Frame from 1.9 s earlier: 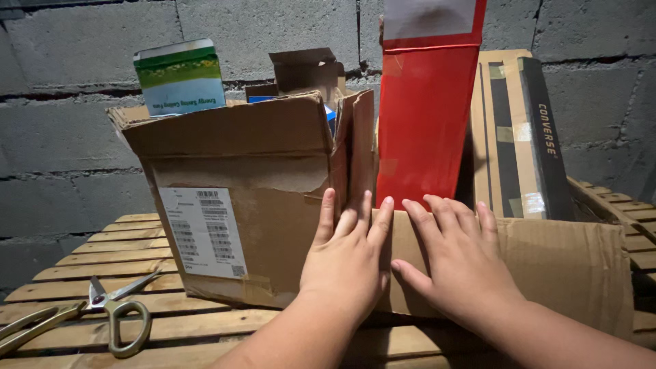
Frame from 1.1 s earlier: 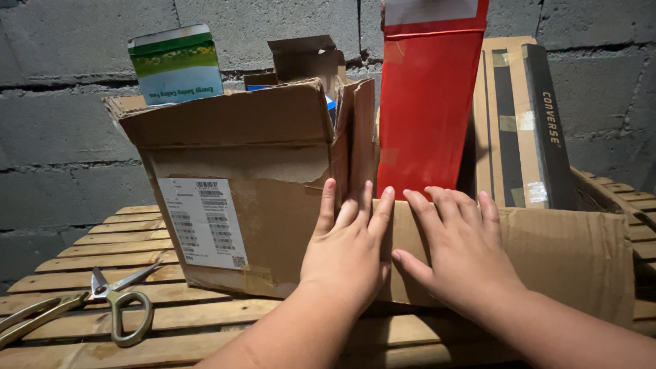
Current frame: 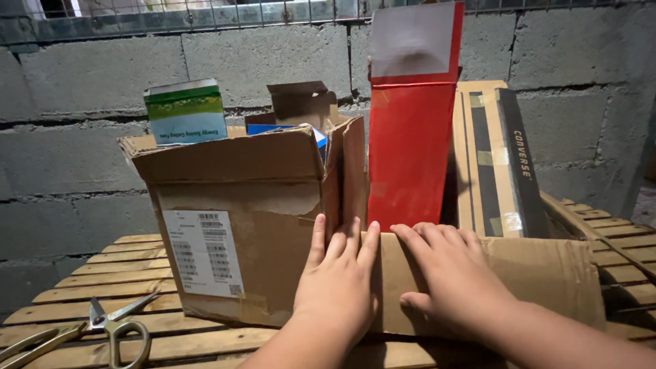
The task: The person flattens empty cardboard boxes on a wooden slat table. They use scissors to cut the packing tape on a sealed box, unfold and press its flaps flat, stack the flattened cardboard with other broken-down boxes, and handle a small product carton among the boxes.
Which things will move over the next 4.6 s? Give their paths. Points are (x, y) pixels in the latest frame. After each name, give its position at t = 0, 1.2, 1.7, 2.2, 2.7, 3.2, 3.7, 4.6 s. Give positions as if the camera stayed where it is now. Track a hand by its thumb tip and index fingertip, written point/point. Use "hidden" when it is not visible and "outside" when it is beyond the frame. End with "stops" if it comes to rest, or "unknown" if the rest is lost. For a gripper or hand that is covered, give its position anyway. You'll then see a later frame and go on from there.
brown cardboard box with white shipping label: (249, 225) (249, 225) (249, 225) (249, 225) (236, 218) (228, 224) (260, 233) (251, 227)
wide open cardboard box holding shoeboxes: (477, 275) (538, 257) (580, 263) (457, 242) stops
left hand: (368, 289)/(373, 217) (466, 284)/(467, 223) (506, 304)/(508, 239) (411, 215)/(396, 139) (312, 214)/(206, 139) (310, 237)/(198, 221) (247, 251)/(177, 203) (234, 181)/(244, 181)
right hand: (406, 298)/(395, 222) (516, 272)/(489, 223) (579, 275)/(554, 231) (479, 155)/(466, 134) (305, 176)/(303, 128) (302, 171)/(286, 164) (250, 192)/(217, 171) (320, 169)/(307, 158)

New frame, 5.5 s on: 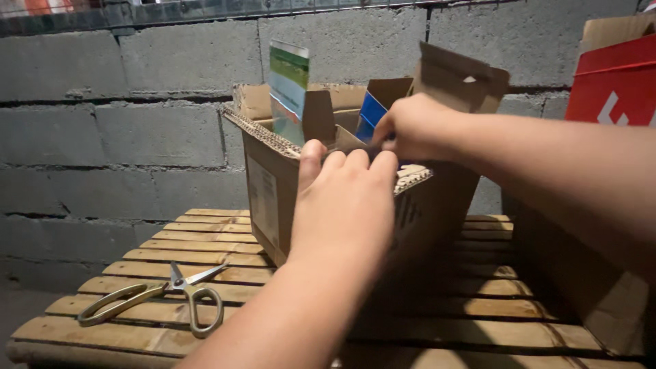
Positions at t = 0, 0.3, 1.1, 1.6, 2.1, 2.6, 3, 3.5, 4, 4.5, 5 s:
brown cardboard box with white shipping label: (354, 200) (363, 206) (432, 215) (406, 205) (418, 195) (418, 195) (418, 195) (418, 195) (418, 195) (418, 195) (406, 210)
light blue and green fan carton: (313, 123) (332, 123) outside (640, 55) outside outside outside outside outside outside (628, 58)
blue shoebox with white stripes: (395, 113) (413, 87) outside outside outside outside outside stops
left hand: (373, 184)/(382, 172) (360, 177)/(367, 171) (521, 1)/outside (526, 101)/(494, 89) outside outside/(566, 114) (632, 168)/(551, 142) (637, 175)/(542, 132) outside (505, 120)/(485, 83) (402, 148)/(401, 144)
right hand: (389, 152)/(378, 143) (399, 106)/(392, 91) outside outside outside outside outside outside outside outside outside

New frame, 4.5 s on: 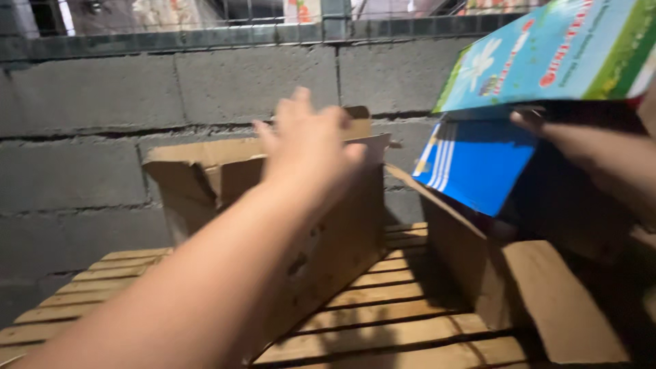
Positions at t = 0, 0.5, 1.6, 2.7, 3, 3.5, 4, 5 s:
brown cardboard box with white shipping label: (282, 236) (275, 240) (240, 233) (227, 218) (221, 213) (243, 220) stops
light blue and green fan carton: (538, 62) (392, 116) stops
teal ceiling fan carton: hidden hidden (304, 188) (319, 185) (321, 179) (227, 84) (313, 20) outside
left hand: (355, 154)/(339, 123) (272, 183)/(275, 179) (272, 248)/(264, 222) (204, 253)/(212, 244) (196, 249)/(206, 239) (232, 87)/(229, 147) outside/(349, 24) (452, 131)/(455, 136)
right hand: (541, 126)/(523, 116) (499, 164)/(528, 124) (326, 189)/(335, 182) (348, 188)/(338, 177) (365, 184)/(357, 177) (305, 79)/(290, 65) (392, 110)/(391, 68) outside

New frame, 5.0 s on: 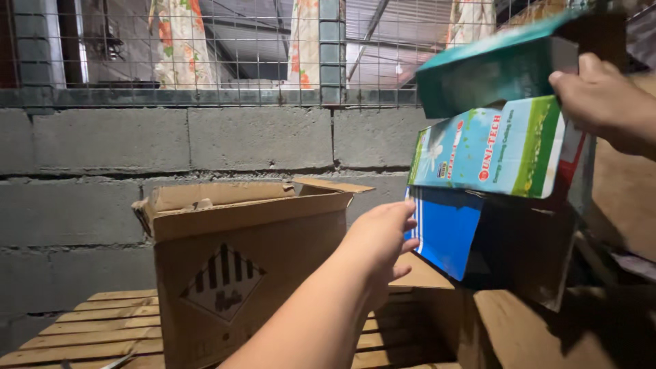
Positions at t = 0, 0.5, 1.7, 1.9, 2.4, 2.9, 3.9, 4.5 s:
brown cardboard box with white shipping label: (246, 272) (246, 272) (238, 280) (226, 273) (210, 288) (221, 245) (218, 316) (240, 310)
teal ceiling fan carton: (497, 70) (497, 89) hidden hidden hidden hidden hidden hidden
left hand: (410, 204)/(416, 207) (429, 199)/(433, 202) (187, 260)/(185, 242) (196, 277)/(204, 249) (189, 248)/(200, 237) (144, 169)/(141, 161) outside outside
right hand: (562, 80)/(574, 96) (556, 73)/(568, 68) (285, 245)/(317, 240) (290, 236)/(309, 258) (263, 244)/(272, 240) (286, 281)/(299, 293) (189, 270)/(182, 237) outside/(77, 355)

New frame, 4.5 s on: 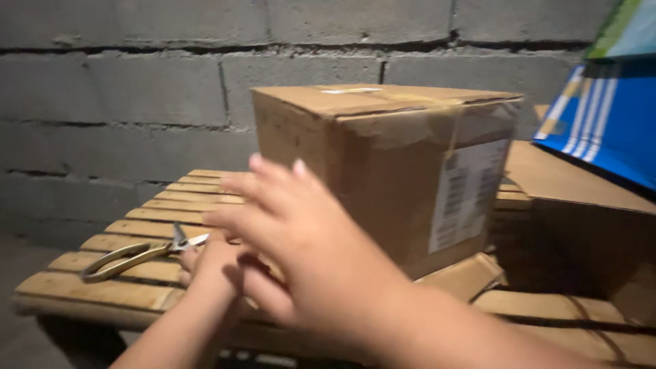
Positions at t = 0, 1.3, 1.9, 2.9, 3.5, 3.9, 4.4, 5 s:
brown cardboard box with white shipping label: (384, 190) (384, 190) (384, 190) (301, 176) (303, 171) (296, 176) (293, 173) (294, 171)
gold-handled scissors: (174, 247) outside (586, 164) (482, 121) (435, 113) (425, 100) (402, 90) (389, 93)
right hand: (244, 268)/(211, 208) (322, 53)/outside (580, 203)/(551, 199) (462, 163)/(464, 143) (443, 161)/(437, 105) (447, 142)/(429, 98) (415, 134)/(398, 85) (399, 144)/(403, 93)

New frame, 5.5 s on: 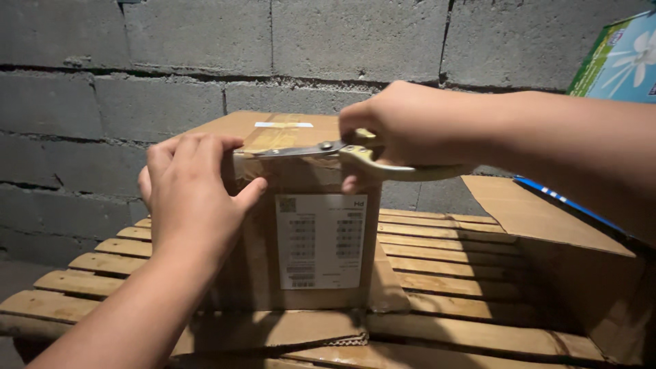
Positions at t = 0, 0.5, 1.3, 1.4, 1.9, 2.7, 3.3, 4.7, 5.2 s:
brown cardboard box with white shipping label: (277, 213) (283, 212) (271, 210) (268, 212) (245, 210) (202, 214) (215, 212) (204, 211) (194, 216)
gold-handled scissors: (340, 150) (373, 135) (428, 231) (411, 175) (309, 168) (389, 145) (362, 129) (368, 195) (351, 176)
left hand: (262, 189)/(229, 146) (273, 180)/(232, 134) (234, 136)/(168, 123) (227, 143)/(164, 134) (265, 96)/(220, 75) (56, 174)/(40, 150) (71, 134)/(39, 139) (316, 180)/(307, 160) (323, 188)/(303, 164)
right hand: (346, 198)/(358, 152) (339, 179)/(370, 151) (410, 236)/(415, 247) (389, 189)/(393, 188) (279, 154)/(270, 146) (368, 163)/(372, 167) (341, 149)/(346, 141) (396, 160)/(341, 207) (379, 148)/(319, 190)

